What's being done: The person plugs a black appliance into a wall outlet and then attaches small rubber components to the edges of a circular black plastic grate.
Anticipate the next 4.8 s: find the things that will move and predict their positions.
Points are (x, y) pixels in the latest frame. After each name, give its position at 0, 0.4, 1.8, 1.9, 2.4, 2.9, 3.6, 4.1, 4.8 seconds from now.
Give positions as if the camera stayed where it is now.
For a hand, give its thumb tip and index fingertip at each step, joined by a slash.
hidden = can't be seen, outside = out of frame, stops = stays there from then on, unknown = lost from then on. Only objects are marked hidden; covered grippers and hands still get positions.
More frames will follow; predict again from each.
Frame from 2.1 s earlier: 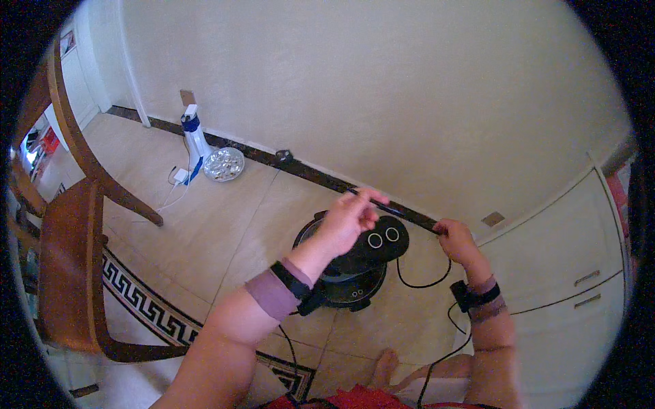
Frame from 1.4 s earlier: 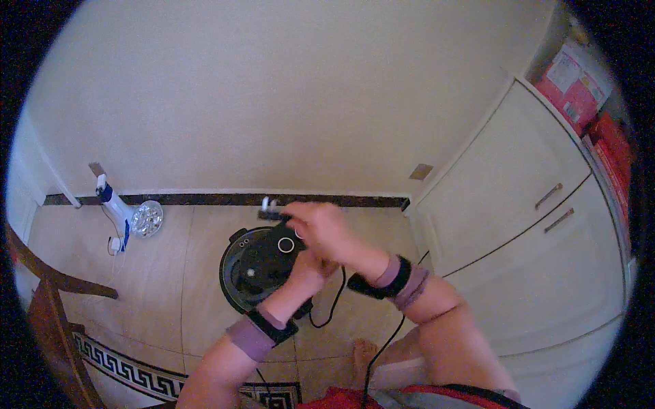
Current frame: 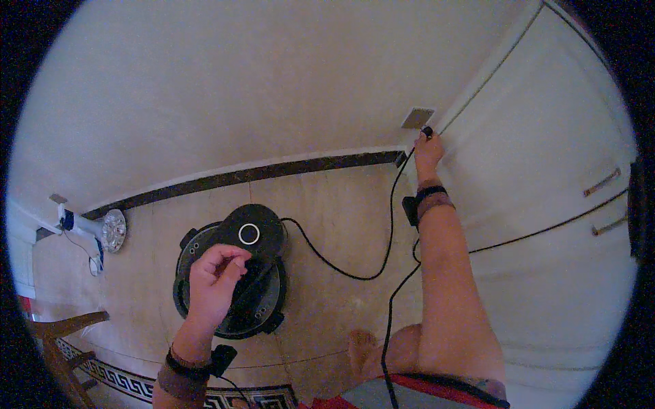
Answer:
black power plug with cord: (427, 132) (423, 131) (415, 123) (422, 121) (402, 143) stops
hinged glass air fryer lid with black heater head: (235, 271) (235, 271) (235, 271) (235, 271) (235, 271) (223, 274) (312, 157) (302, 164) (238, 211)
left hand: (239, 260)/(243, 256) (248, 262)/(252, 256) (224, 244)/(228, 239) (198, 231)/(203, 227) (154, 259)/(157, 257) (149, 262)/(155, 261) (194, 275)/(194, 277) (223, 284)/(220, 283) (217, 281)/(216, 271)
right hand: (419, 133)/(426, 136) (417, 132)/(423, 135) (409, 133)/(419, 127) (416, 126)/(422, 120) (219, 326)/(191, 317) (223, 314)/(191, 289) (350, 129)/(349, 108) (357, 141)/(351, 118) (261, 284)/(246, 286)

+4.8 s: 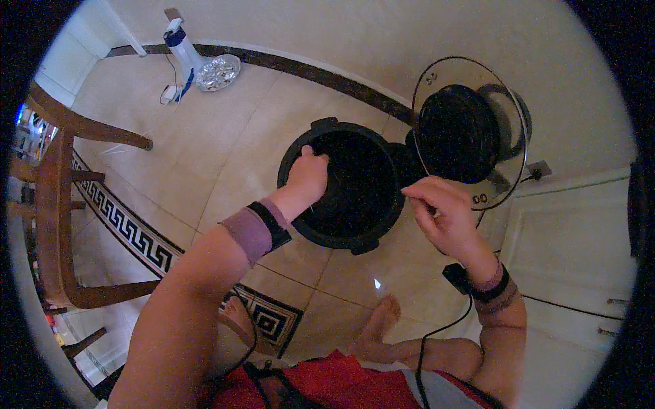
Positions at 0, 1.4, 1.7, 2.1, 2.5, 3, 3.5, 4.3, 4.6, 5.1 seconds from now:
round black slotted grate: (344, 188) (358, 117) (356, 121) (359, 114) (359, 113) (364, 115) (358, 108) (371, 63) (376, 65) (376, 39)
small black rubber bumper: hidden hidden hidden hidden hidden hidden (405, 156) (404, 153) (408, 156) (385, 137)
left hand: (317, 176)/(319, 166) (310, 91)/(309, 70) (308, 86)/(299, 77) (310, 84)/(303, 74) (305, 77)/(301, 67) (330, 76)/(344, 74) (349, 99)/(345, 105) (370, 159)/(381, 142) (372, 162)/(381, 142) (326, 130)/(338, 108)
right hand: (421, 200)/(412, 193) (427, 166)/(427, 138) (420, 175)/(422, 141) (420, 171)/(425, 139) (414, 175)/(428, 139) (404, 174)/(424, 139) (400, 166)/(411, 146) (402, 158)/(413, 163) (409, 164)/(422, 168) (432, 133)/(427, 139)

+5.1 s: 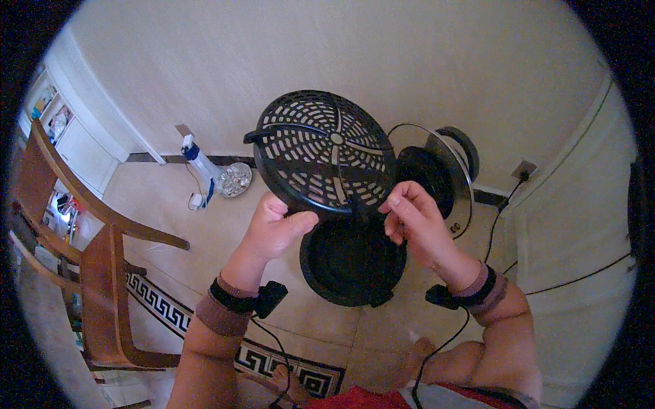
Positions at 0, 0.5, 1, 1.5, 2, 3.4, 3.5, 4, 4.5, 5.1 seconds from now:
round black slotted grate: (327, 151) (338, 136) (316, 129) (337, 140) (339, 131) (302, 133) (305, 131) (310, 135) (318, 116) (378, 142)
small black rubber bumper: (358, 212) (330, 222) (309, 222) (318, 244) (327, 230) (345, 211) (364, 203) (366, 204) (362, 197) (365, 194)
left hand: (317, 218)/(322, 200) (295, 215)/(303, 193) (259, 177)/(258, 153) (265, 172)/(277, 148) (264, 156)/(291, 141) (306, 162)/(318, 151) (309, 162)/(320, 151) (314, 161)/(324, 154) (307, 161)/(320, 146) (371, 212)/(366, 194)
right hand: (390, 197)/(392, 201) (382, 199)/(389, 168) (366, 197)/(378, 161) (388, 223)/(402, 189) (397, 201)/(398, 174) (399, 189)/(402, 188) (377, 206)/(382, 203) (370, 208)/(374, 203) (368, 203)/(377, 200) (363, 215)/(381, 188)

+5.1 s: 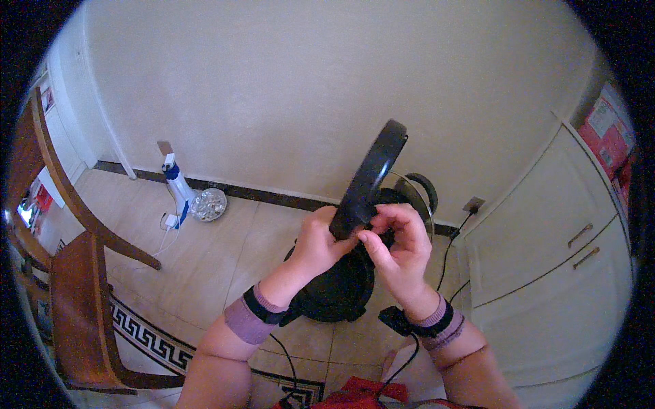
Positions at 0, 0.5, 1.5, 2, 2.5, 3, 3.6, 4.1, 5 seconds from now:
round black slotted grate: (368, 180) (377, 196) (374, 187) (374, 181) (377, 183) (369, 184) (349, 167) (346, 166) (369, 171)
small black rubber bumper: (366, 216) (389, 202) (362, 222) (364, 231) (366, 229) (344, 220) (347, 234) (345, 234) (365, 245)
left hand: (361, 233)/(357, 219) (360, 240)/(354, 231) (356, 242)/(357, 229) (354, 236)/(357, 207) (354, 241)/(358, 212) (350, 236)/(357, 212) (317, 197)/(327, 182) (312, 198)/(325, 179) (319, 191)/(342, 176)
right hand: (365, 231)/(379, 212) (386, 214)/(397, 201) (381, 216)/(371, 225) (382, 222)/(373, 225) (382, 220)/(376, 225) (382, 215)/(371, 224) (392, 201)/(386, 185) (393, 201)/(387, 179) (371, 211)/(368, 203)

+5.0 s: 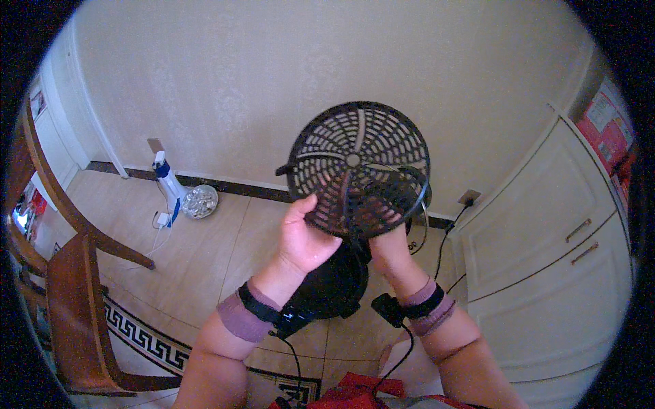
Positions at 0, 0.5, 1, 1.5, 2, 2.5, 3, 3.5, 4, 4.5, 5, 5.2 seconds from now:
round black slotted grate: (357, 167) (305, 141) (306, 149) (312, 156) (313, 162) (322, 181) (330, 181) (340, 159) (326, 149) (326, 145) (330, 144) (332, 144)
small black rubber bumper: (354, 243) (317, 214) (304, 227) (300, 231) (290, 237) (280, 232) (270, 226) (265, 189) (256, 185) (255, 196) (256, 195) (260, 192)
small black rubber bumper: hidden (375, 189) (389, 189) (393, 186) (392, 190) (404, 202) (400, 192) (399, 198) (388, 204) (372, 215) (367, 213) (366, 210)
left hand: (305, 189)/(329, 173) (267, 180)/(288, 158) (262, 196)/(276, 165) (265, 207)/(275, 171) (265, 211)/(275, 174) (268, 204)/(281, 171) (226, 167)/(283, 160) (309, 200)/(324, 178) (301, 201)/(307, 171) (304, 206)/(310, 170) (306, 205)/(312, 168) (313, 202)/(317, 169)
right hand: (361, 208)/(357, 200) (380, 195)/(381, 188) (386, 194)/(388, 176) (397, 190)/(395, 181) (395, 195)/(393, 185) (412, 201)/(405, 191) (400, 196)/(393, 185) (400, 202)/(398, 192) (386, 212)/(389, 202) (368, 222)/(376, 212) (364, 221)/(371, 213) (365, 217)/(368, 213)

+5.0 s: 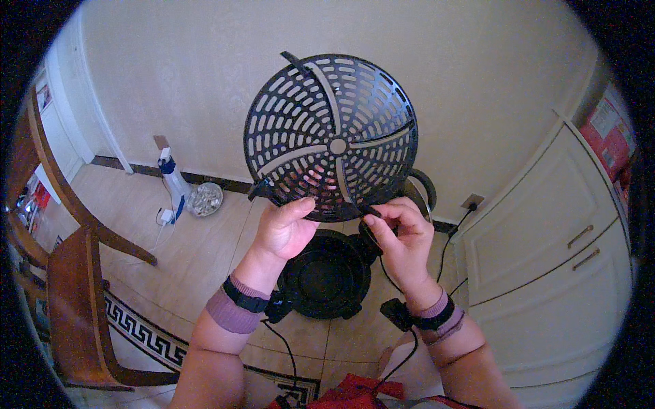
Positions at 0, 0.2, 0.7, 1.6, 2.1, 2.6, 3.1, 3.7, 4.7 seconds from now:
round black slotted grate: (333, 140) (335, 140) (335, 142) (329, 142) (326, 140) (322, 151) (322, 162) (318, 163) (311, 161)
small black rubber bumper: (257, 190) (261, 188) (263, 183) (270, 172) (275, 179) (266, 177) (263, 174) hidden hidden
small black rubber bumper: (370, 212) (369, 209) (371, 207) (367, 199) (374, 200) (379, 196) (372, 191) (378, 188) (380, 193)
left hand: (307, 202)/(315, 165) (315, 198)/(319, 166) (318, 196)/(323, 167) (321, 186)/(325, 162) (332, 190)/(323, 157) (318, 178)/(323, 162) (307, 172)/(316, 165) (308, 171)/(316, 159) (319, 165)/(321, 161)
right hand: (367, 220)/(374, 212) (368, 216)/(372, 212) (371, 214)/(377, 206) (375, 210)/(373, 196) (375, 213)/(378, 190) (382, 205)/(387, 188) (376, 201)/(382, 192) (383, 194)/(383, 179) (381, 200)/(379, 187)

